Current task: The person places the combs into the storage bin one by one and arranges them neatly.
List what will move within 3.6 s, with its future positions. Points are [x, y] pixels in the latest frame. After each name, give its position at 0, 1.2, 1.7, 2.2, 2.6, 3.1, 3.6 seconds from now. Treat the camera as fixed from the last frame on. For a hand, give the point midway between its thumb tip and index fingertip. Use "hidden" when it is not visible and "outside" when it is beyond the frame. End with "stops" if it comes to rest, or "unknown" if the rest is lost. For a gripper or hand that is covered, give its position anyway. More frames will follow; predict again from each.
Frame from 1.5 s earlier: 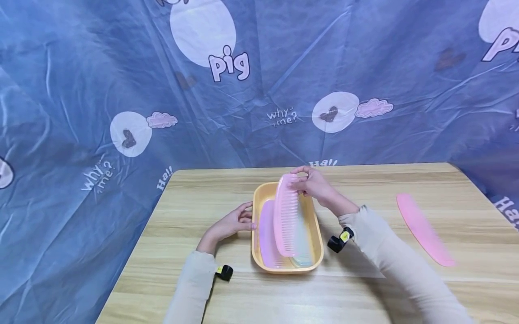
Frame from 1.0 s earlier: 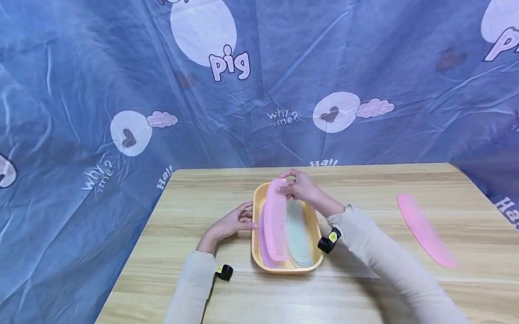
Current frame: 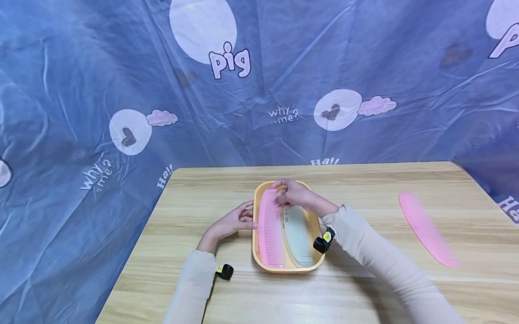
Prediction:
right hand: [277, 197] [282, 196] [292, 190] [320, 183] [348, 181] [394, 174] [411, 181]

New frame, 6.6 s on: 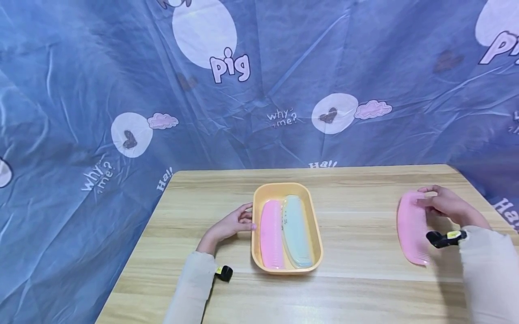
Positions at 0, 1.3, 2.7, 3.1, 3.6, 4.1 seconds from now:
pink comb: [412, 229] [368, 198] [310, 213] [304, 219] [303, 223] hidden
right hand: [424, 198] [390, 171] [325, 180] [316, 186] [311, 190] unknown

